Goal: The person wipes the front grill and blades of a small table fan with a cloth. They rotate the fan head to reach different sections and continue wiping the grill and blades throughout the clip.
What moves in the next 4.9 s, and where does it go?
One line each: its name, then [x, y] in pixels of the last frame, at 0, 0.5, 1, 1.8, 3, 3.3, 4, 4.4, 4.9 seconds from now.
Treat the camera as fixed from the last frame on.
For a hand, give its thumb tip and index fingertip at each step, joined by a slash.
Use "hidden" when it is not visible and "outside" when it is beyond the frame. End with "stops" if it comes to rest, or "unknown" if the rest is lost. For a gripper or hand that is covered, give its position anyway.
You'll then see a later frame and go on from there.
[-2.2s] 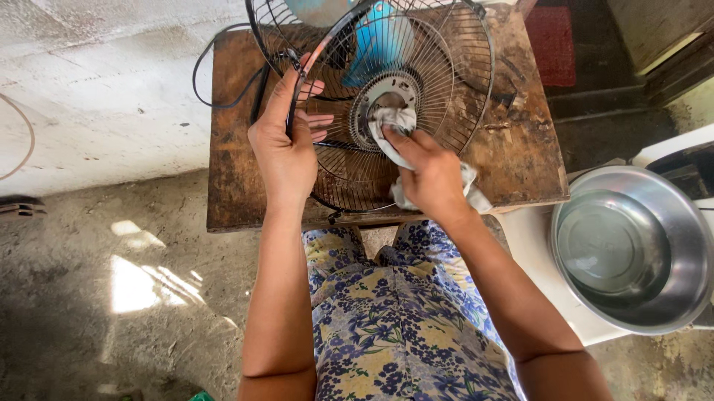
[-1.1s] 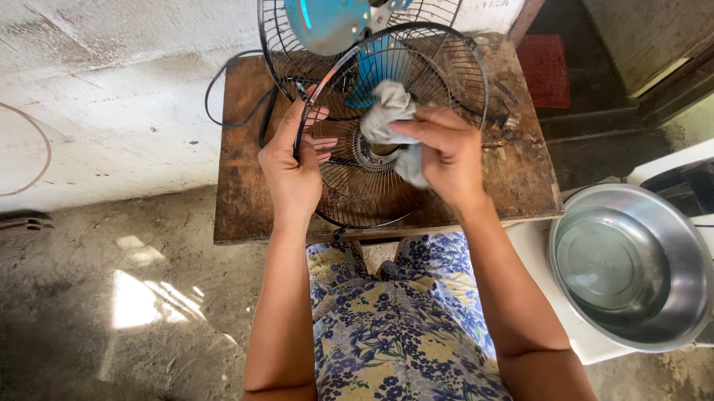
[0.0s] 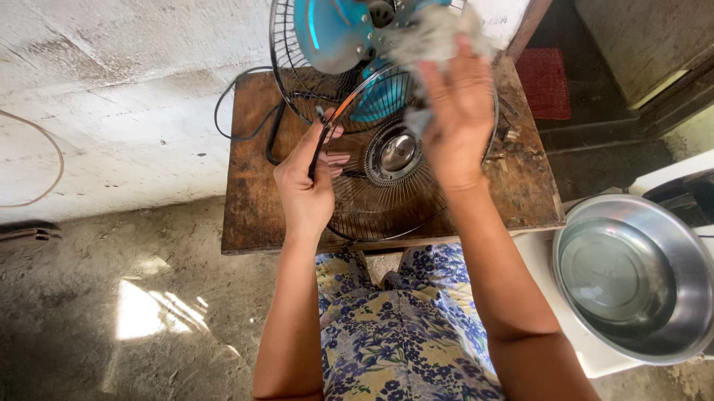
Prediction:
round black wire fan grill: [398, 151] [409, 152] [406, 145] [392, 154] [390, 161] [387, 159] [381, 158] [381, 156] [382, 150]
light grey cloth: [433, 50] [407, 64] [452, 29] [417, 95] [377, 130] [396, 105] [404, 102] [408, 102] [411, 112]
left hand: [321, 159]/[327, 115] [330, 157]/[335, 113] [324, 155]/[317, 125] [319, 156]/[316, 129] [315, 151]/[312, 126] [311, 152]/[310, 126] [298, 158]/[297, 137] stops
right hand: [428, 91]/[420, 56] [407, 112]/[385, 85] [475, 75]/[455, 31] [437, 114]/[420, 86] [381, 152]/[362, 151] [398, 129]/[381, 119] [425, 120]/[408, 107] [434, 118]/[415, 101] [429, 144]/[407, 124]

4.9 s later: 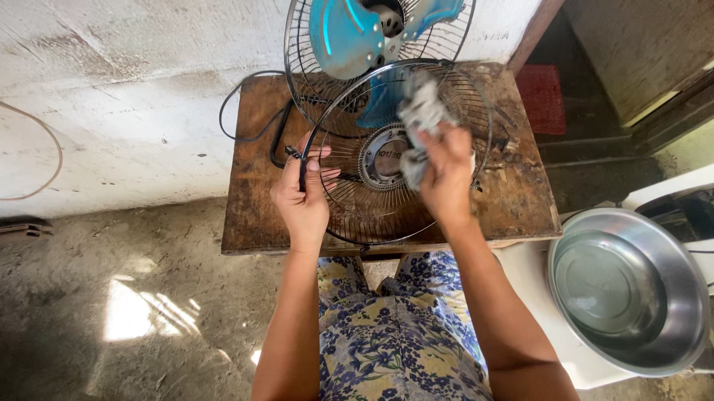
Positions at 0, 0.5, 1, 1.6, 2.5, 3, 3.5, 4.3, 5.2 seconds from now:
round black wire fan grill: [393, 156] [401, 161] [405, 174] [407, 175] [404, 170] [404, 165] [405, 170] [409, 162] [391, 158]
light grey cloth: [423, 120] [471, 79] [424, 86] [450, 72] [442, 75] [450, 89] [413, 122] [416, 152] [411, 138]
left hand: [310, 160]/[311, 138] [323, 170]/[313, 142] [349, 144]/[350, 124] [348, 146]/[351, 124] [335, 149]/[337, 130] [327, 150]/[331, 134] [328, 157]/[332, 140] [326, 149]/[325, 131] [308, 158]/[308, 137]
right hand: [439, 152]/[419, 132] [487, 96]/[481, 72] [448, 90]/[434, 77] [454, 66]/[466, 50] [458, 119]/[440, 82] [450, 122]/[439, 97] [443, 138]/[417, 132] [371, 179]/[347, 178] [423, 162]/[401, 147]

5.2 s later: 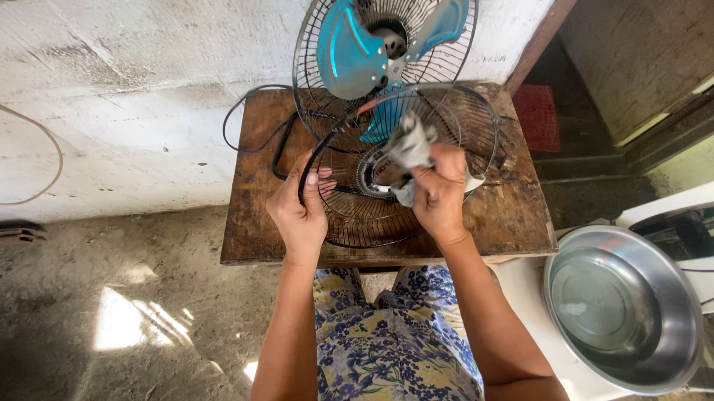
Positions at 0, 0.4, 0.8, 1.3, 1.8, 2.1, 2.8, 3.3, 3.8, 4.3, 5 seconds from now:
light grey cloth: [413, 151] [451, 114] [412, 115] [501, 103] [464, 96] [393, 130] [427, 180] [383, 159] [397, 153] [397, 149] [454, 124]
right hand: [424, 175]/[403, 160] [443, 156]/[433, 115] [423, 156]/[404, 134] [494, 132]/[502, 86] [454, 139]/[470, 105] [418, 148]/[399, 129] [454, 173]/[439, 157] [403, 169]/[388, 155] [422, 164]/[403, 148] [394, 168]/[397, 150] [470, 98]/[477, 83]

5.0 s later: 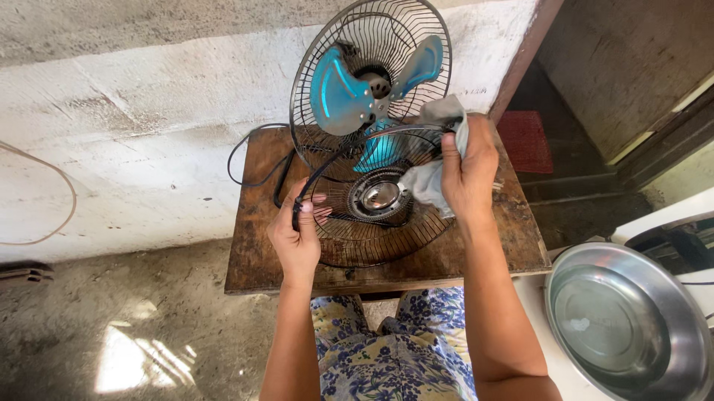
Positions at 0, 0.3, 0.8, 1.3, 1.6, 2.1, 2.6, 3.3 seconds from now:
round black wire fan grill: [380, 195] [387, 199] [383, 191] [388, 193] [401, 191] [404, 189] [399, 193] [396, 188]
light grey cloth: [435, 156] [434, 154] [441, 126] [467, 180] [437, 144] [432, 167] [428, 175] [412, 168]
left hand: [310, 201]/[309, 181] [319, 205]/[312, 176] [313, 192]/[310, 168] [324, 178]/[322, 155] [338, 174]/[335, 150] [340, 169]/[338, 146] [338, 173]/[337, 149] [333, 174]/[330, 151]
right hand: [446, 134]/[452, 121] [433, 133]/[443, 129] [455, 140]/[450, 118] [469, 191]/[472, 166] [442, 172]/[429, 144] [442, 176]/[434, 140] [443, 189]/[427, 165] [411, 205]/[393, 176]

